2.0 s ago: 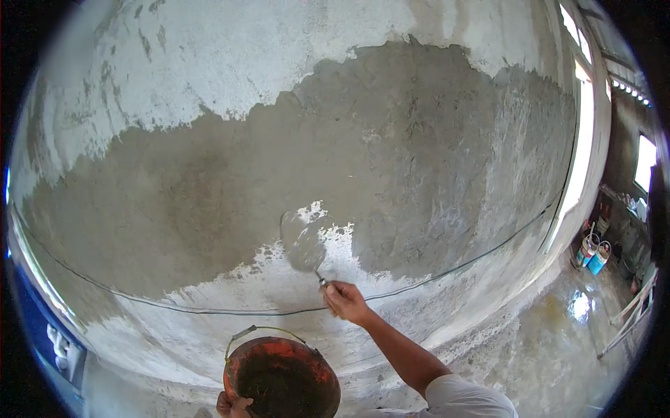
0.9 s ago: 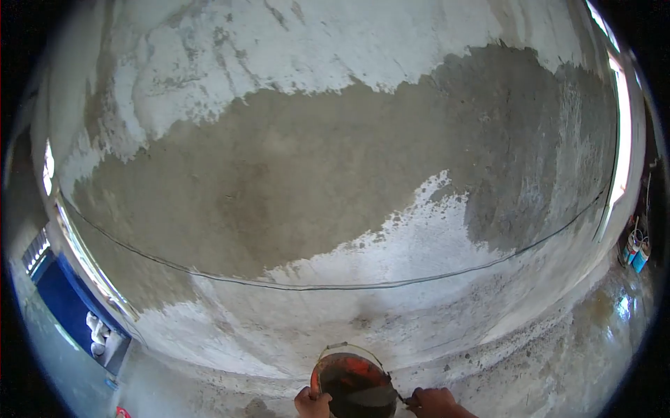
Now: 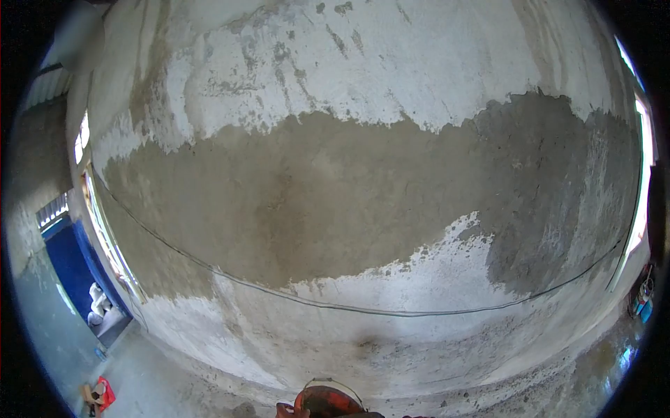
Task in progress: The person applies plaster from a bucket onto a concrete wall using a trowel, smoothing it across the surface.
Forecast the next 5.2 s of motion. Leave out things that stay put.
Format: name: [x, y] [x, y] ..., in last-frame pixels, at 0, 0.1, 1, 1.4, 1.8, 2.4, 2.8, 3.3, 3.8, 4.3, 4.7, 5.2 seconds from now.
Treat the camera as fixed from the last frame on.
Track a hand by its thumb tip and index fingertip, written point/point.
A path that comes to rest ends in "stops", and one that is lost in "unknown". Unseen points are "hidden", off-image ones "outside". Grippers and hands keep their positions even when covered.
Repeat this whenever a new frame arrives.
orange plaster bucket: [328, 404] [331, 404] [371, 394] [357, 383] [348, 378] [326, 372] [346, 364] [392, 349] [420, 348] [400, 363] [382, 370] [384, 375]
pointed trowel with wooden handle: hidden hidden [391, 402] [372, 379] [356, 390] [336, 385] [381, 371] [446, 323] [455, 270] [493, 234] [464, 248] [498, 236]

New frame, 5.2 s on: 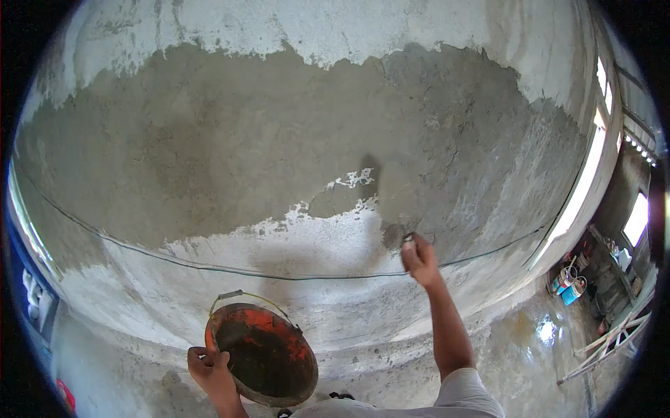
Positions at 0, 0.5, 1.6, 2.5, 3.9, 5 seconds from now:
orange plaster bucket: [262, 354] [266, 356] [246, 362] [258, 355] [270, 373] [256, 353]
pointed trowel with wooden handle: [398, 201] [368, 240] [302, 244] [368, 214] [301, 360] [288, 331]
left hand: [224, 356]/[209, 356] [227, 360]/[212, 360] [211, 370]/[197, 369] [217, 360]/[206, 361] [234, 367]/[220, 364] [220, 345]/[207, 343]
right hand: [408, 240]/[403, 249] [372, 271]/[366, 282] [315, 276]/[320, 278] [362, 252]/[354, 262] [345, 371]/[343, 358] [326, 364]/[324, 346]

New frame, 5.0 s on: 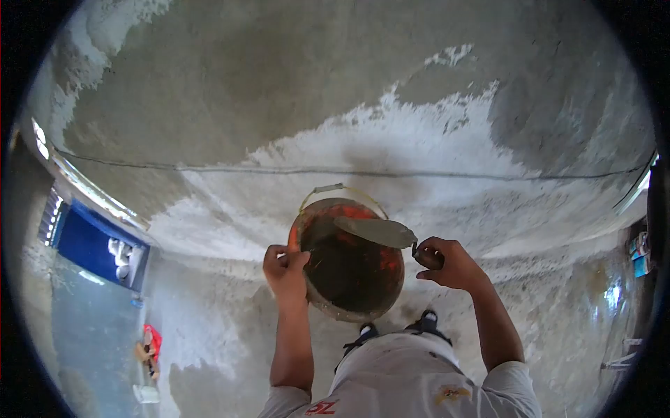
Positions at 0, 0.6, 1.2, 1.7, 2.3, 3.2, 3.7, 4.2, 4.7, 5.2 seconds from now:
orange plaster bucket: [347, 260] [399, 207] [375, 239] [352, 259] [349, 262] [334, 270] [323, 274] [325, 267] [328, 271] [339, 237]
pointed trowel with wooden handle: [385, 234] [471, 114] [429, 135] [421, 116] [418, 133] [396, 149] [348, 265] [346, 268] [339, 279] [390, 219]
left hand: [307, 253]/[293, 252] [338, 206]/[317, 209] [324, 244]/[305, 247] [303, 268]/[287, 272] [303, 273]/[286, 276] [294, 278]/[280, 280] [297, 279]/[283, 280] [302, 270]/[290, 269] [302, 272]/[290, 271] [288, 246]/[273, 249]
right hand: [422, 275]/[423, 254] [488, 174]/[493, 150] [452, 174]/[441, 185] [452, 155]/[436, 167] [444, 171]/[435, 183] [432, 179]/[414, 207] [386, 253]/[382, 245] [363, 256]/[358, 248] [379, 283]/[368, 271] [443, 239]/[441, 214]

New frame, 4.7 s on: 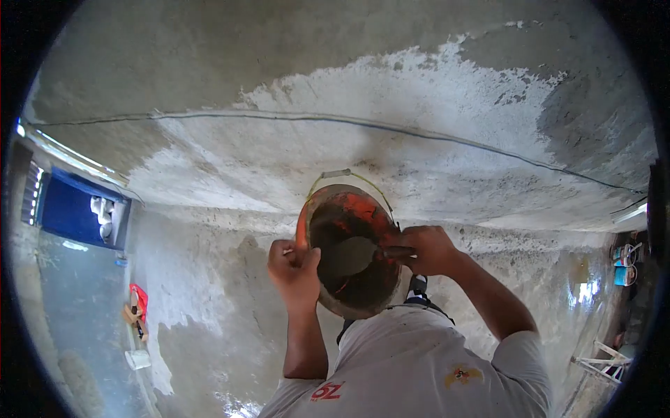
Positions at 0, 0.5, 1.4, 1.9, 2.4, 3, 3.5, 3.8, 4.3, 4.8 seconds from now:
orange plaster bucket: [349, 251] [385, 224] [412, 233] [381, 247] [363, 253] [364, 254] [368, 247] [337, 245] [347, 243] [404, 216]
pointed trowel with wooden handle: [356, 255] [440, 200] [471, 100] [471, 74] [446, 103] [441, 99] [443, 100] [505, 68] [489, 126] [466, 186]
left hand: [315, 250]/[301, 250] [314, 236]/[293, 241] [334, 247]/[308, 254] [309, 265]/[287, 272] [299, 268]/[276, 273] [300, 270]/[275, 276] [305, 266]/[280, 272] [310, 265]/[284, 272] [319, 259]/[302, 258] [372, 241]/[353, 240]
right hand: [402, 263]/[391, 248] [492, 232]/[497, 205] [491, 150]/[477, 157] [502, 134]/[477, 135] [463, 148]/[455, 156] [464, 146]/[454, 154] [464, 147]/[455, 160] [506, 134]/[485, 135] [458, 195]/[450, 206] [480, 249]/[486, 235]

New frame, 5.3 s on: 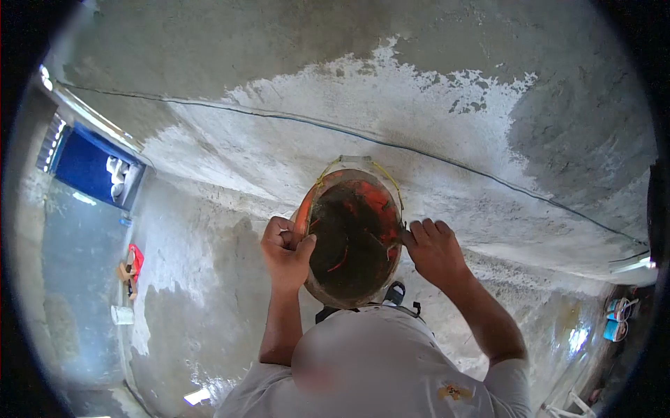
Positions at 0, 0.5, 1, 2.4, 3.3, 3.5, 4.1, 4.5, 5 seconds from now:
orange plaster bucket: [349, 238] [318, 230] [278, 232] [359, 229] [321, 228] [318, 227] [318, 228] stops
pointed trowel with wooden handle: [368, 242] [338, 250] [292, 247] [514, 119] [502, 123] [496, 111] [514, 109] [507, 124] [456, 171]
left hand: [310, 235]/[295, 233] [290, 216]/[278, 212] [255, 221]/[244, 218] [302, 222]/[282, 223] [266, 223]/[248, 225] [267, 222]/[249, 224] [269, 226]/[250, 226] [268, 231]/[249, 229] [268, 234]/[248, 234]
right hand: [414, 247]/[413, 238] [362, 245]/[357, 236] [325, 270]/[327, 253] [510, 181]/[489, 168] [496, 180]/[470, 173] [499, 170]/[476, 162] [511, 170]/[486, 161] [495, 184]/[474, 174] [457, 212]/[443, 214]

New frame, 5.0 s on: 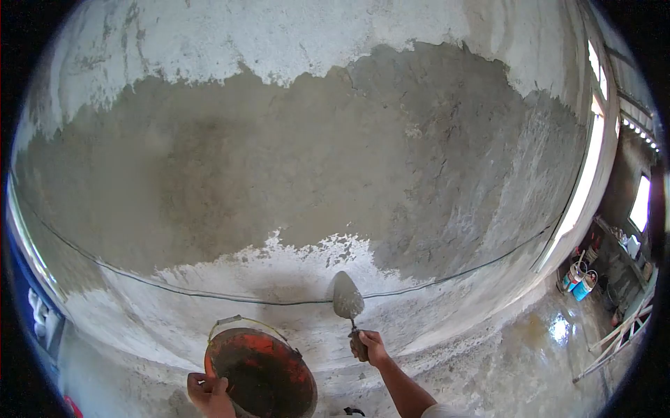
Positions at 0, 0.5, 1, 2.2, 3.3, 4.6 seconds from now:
orange plaster bucket: [261, 376] [244, 374] [238, 378] [223, 361] [214, 381] [222, 386]
pointed trowel with wooden handle: [349, 303] [281, 374] [256, 393] [303, 296] [275, 287] [323, 304]
left hand: [225, 384]/[209, 385] [216, 378]/[202, 377] [214, 377]/[203, 376] [178, 362]/[168, 366] [182, 391]/[168, 392] [187, 389]/[174, 389]
right hand: [362, 331]/[353, 337] [325, 367]/[322, 360] [273, 384]/[270, 381] [320, 344]/[323, 327] [296, 311]/[300, 323] [323, 345]/[326, 351]

